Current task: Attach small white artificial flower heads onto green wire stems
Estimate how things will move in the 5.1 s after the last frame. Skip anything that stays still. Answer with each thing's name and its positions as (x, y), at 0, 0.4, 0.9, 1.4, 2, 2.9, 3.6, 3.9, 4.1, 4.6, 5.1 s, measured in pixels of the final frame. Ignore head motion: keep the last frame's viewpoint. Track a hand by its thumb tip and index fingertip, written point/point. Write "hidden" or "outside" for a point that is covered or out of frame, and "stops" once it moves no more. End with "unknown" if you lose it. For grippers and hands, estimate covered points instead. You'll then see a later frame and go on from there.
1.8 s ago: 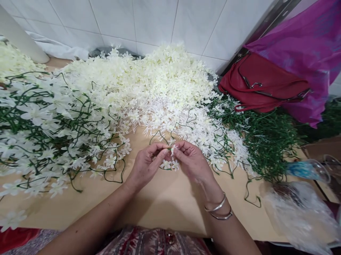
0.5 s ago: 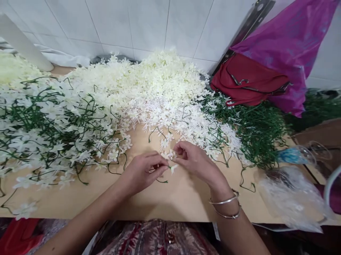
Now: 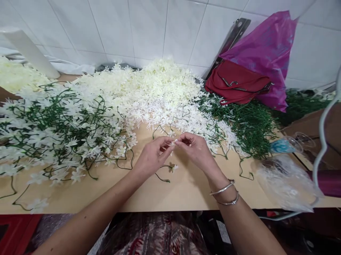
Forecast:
green wire stem: (159, 174) (159, 174) (159, 174) (159, 174) (159, 174) (159, 174) (159, 174) (164, 178) (169, 177) (159, 158) (160, 163)
white flower head: (175, 167) (175, 167) (175, 167) (175, 167) (175, 167) (175, 167) (175, 167) (175, 167) (181, 174) (170, 156) (171, 162)
white flower head: hidden (167, 138) (167, 138) (164, 137) (163, 137) (163, 137) (169, 136) (178, 131) (179, 130) (167, 150) (163, 154)
left hand: (172, 146)/(172, 142) (159, 138)/(158, 138) (161, 137)/(160, 138) (161, 135)/(163, 138) (163, 135)/(165, 138) (162, 139)/(162, 137) (157, 142)/(160, 138) (166, 183)/(170, 183) (171, 176)/(174, 175) (157, 152)/(159, 154) (159, 154)/(160, 157)
right hand: (176, 142)/(177, 144) (177, 131)/(173, 132) (174, 141)/(173, 141) (172, 135)/(173, 136) (167, 138)/(166, 140) (165, 138)/(164, 137) (173, 136)/(171, 137) (180, 132)/(181, 132) (180, 130)/(181, 129) (164, 147)/(165, 149) (161, 153)/(164, 153)

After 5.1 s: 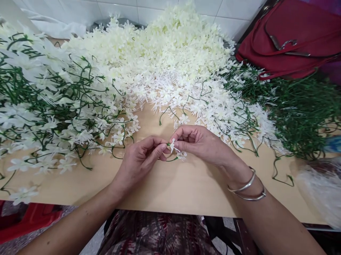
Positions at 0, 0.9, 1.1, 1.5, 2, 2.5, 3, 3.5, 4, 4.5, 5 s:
green wire stem: (167, 155) (166, 157) (167, 146) hidden hidden hidden hidden hidden hidden hidden hidden
white flower head: (182, 155) (183, 153) (185, 144) hidden hidden hidden hidden hidden hidden hidden hidden
white flower head: (172, 146) (170, 145) (170, 138) hidden hidden hidden hidden hidden hidden hidden hidden
white flower head: (181, 143) (181, 143) (181, 143) (181, 143) (190, 132) (191, 128) (192, 122) (185, 118) (176, 120) (177, 121) (180, 122)
left hand: (166, 145)/(168, 149) (166, 146)/(169, 150) (163, 143)/(166, 140) (128, 135)/(111, 108) (171, 138)/(175, 127) (178, 128)/(180, 127) (167, 119)/(165, 114) (173, 116)/(169, 117) (179, 120)/(175, 120) (178, 124)/(180, 120) (178, 128)/(184, 121)
right hand: (170, 145)/(173, 145) (166, 143)/(171, 142) (178, 129)/(177, 126) (188, 124)/(189, 124) (192, 133)/(191, 134) (193, 126)/(192, 128) (192, 122)/(186, 116) (190, 121)/(182, 120) (184, 122)/(182, 124) (181, 123)/(179, 123) (179, 124)/(183, 125)

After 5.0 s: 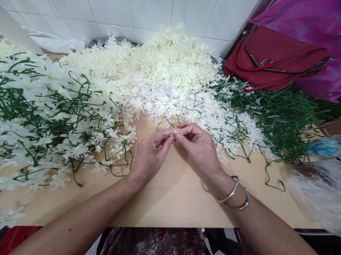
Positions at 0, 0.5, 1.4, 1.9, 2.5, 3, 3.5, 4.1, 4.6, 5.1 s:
white flower head: (176, 132) (179, 133) (197, 122) (190, 129) (170, 149) (181, 134) (178, 138) (175, 140) (177, 139) (167, 136)
green wire stem: (166, 120) (166, 120) (171, 124) (176, 140) (159, 144) (165, 151) (165, 156) (165, 157) (167, 159) (166, 154)
left hand: (174, 139)/(179, 131) (173, 141)/(174, 133) (159, 134)/(161, 127) (161, 132)/(165, 132) (168, 132)/(159, 133) (169, 137)/(169, 137) (173, 140)/(171, 141) (172, 140)/(170, 143) (173, 141)/(171, 143) (162, 139)/(163, 137)
right hand: (175, 134)/(179, 136) (178, 134)/(182, 136) (199, 124)/(201, 126) (191, 128)/(194, 129) (171, 146)/(175, 147) (179, 134)/(181, 134) (176, 139)/(178, 140) (173, 140)/(176, 141) (175, 139)/(178, 137) (194, 129)/(192, 127)

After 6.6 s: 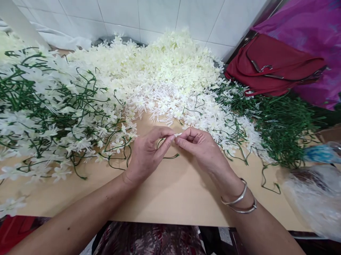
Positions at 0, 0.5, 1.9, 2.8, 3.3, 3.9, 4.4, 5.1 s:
white flower head: (177, 135) (179, 133) (182, 164) (178, 164) (178, 161) (179, 159) hidden hidden
white flower head: hidden hidden (186, 133) (177, 138) (174, 137) (174, 133) hidden hidden
left hand: (171, 137)/(174, 136) (173, 138)/(175, 136) (172, 138)/(172, 139) (171, 141)/(170, 142) (169, 138)/(169, 142) (170, 135)/(169, 139) (160, 127)/(172, 124) (148, 116)/(159, 118)
right hand: (173, 140)/(180, 142) (177, 135)/(179, 129) (185, 134)/(186, 133) (176, 139)/(178, 139) (171, 138)/(176, 137) (179, 129)/(178, 130) (188, 122)/(184, 126) (181, 112)/(179, 113)

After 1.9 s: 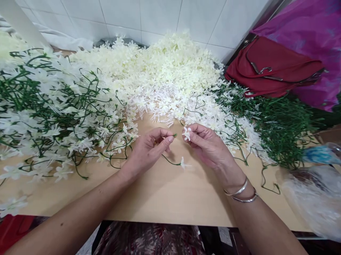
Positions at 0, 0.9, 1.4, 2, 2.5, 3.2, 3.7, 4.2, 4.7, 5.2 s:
white flower head: (187, 133) (177, 138) (175, 137) (175, 134) hidden hidden hidden hidden hidden hidden
green wire stem: hidden hidden hidden hidden (184, 121) (180, 116) (178, 136) (166, 134) (176, 161) (175, 159)
left hand: (173, 139)/(173, 139) (172, 141)/(171, 142) (170, 139)/(170, 142) (171, 136)/(170, 139) (161, 128)/(173, 124) (150, 117)/(160, 118) (173, 135)/(173, 125) (164, 128)/(161, 115) (178, 148)/(185, 140) (172, 133)/(176, 130)
right hand: (186, 134)/(187, 134) (177, 139)/(179, 139) (172, 138)/(176, 138) (180, 130)/(179, 131) (189, 122)/(185, 126) (182, 113)/(180, 114) (180, 137)/(182, 137) (189, 132)/(189, 130) (204, 121)/(204, 123) (200, 126)/(199, 125)

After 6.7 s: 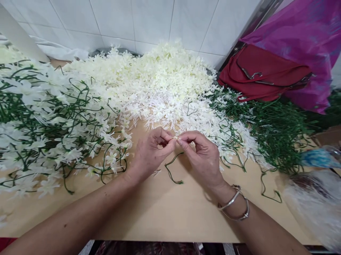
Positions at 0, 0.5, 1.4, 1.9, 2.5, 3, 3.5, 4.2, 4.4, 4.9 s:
left hand: (175, 141)/(171, 145) (175, 140)/(172, 144) (177, 136)/(175, 137) (178, 141)/(180, 136) (180, 139)/(173, 142) (179, 139)/(178, 138) (177, 136)/(178, 140) (176, 135)/(173, 140) stops
right hand: (181, 141)/(179, 143) (180, 140)/(180, 143) (182, 141)/(183, 136) (186, 141)/(183, 141) (185, 142)/(181, 142) (187, 139)/(183, 137) (182, 141)/(176, 137) (183, 140)/(183, 141) (183, 139)/(183, 142) (182, 140)/(182, 144)

